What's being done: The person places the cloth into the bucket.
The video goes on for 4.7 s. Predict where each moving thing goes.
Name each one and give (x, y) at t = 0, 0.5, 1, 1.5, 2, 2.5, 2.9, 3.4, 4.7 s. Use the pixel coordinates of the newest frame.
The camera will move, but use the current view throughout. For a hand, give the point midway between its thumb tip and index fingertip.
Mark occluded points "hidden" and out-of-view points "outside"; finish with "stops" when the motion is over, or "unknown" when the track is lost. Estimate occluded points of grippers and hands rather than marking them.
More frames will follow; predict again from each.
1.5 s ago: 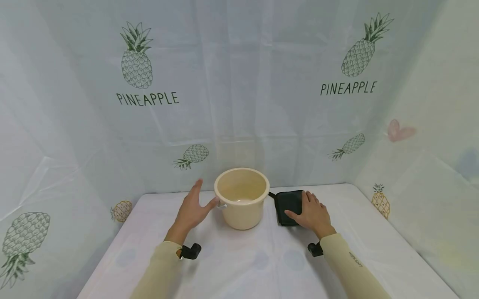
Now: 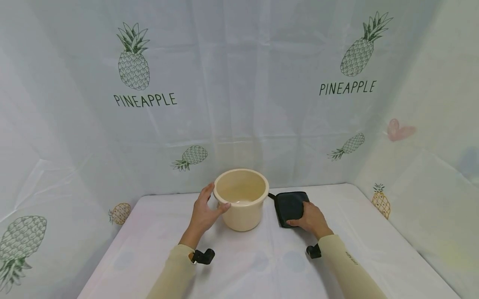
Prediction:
dark green cloth pad: (291, 208) (291, 208) (289, 208) (289, 208) (288, 205) (289, 193) (289, 184) (289, 175) (282, 167)
right hand: (299, 216) (299, 216) (299, 216) (300, 216) (301, 212) (300, 200) (301, 191) (301, 181) (292, 172)

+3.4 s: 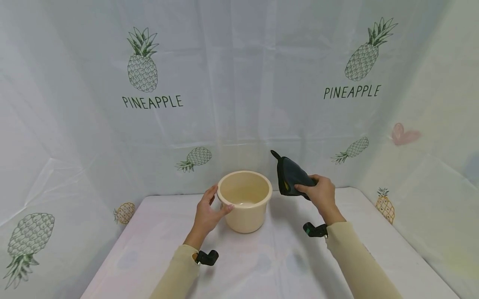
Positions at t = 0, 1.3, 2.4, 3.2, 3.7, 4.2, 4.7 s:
dark green cloth pad: (293, 177) (286, 169) (251, 169) (244, 178) (239, 190) (243, 198) (245, 197)
right hand: (305, 184) (296, 174) (260, 174) (254, 182) (249, 186) (249, 187) (254, 184)

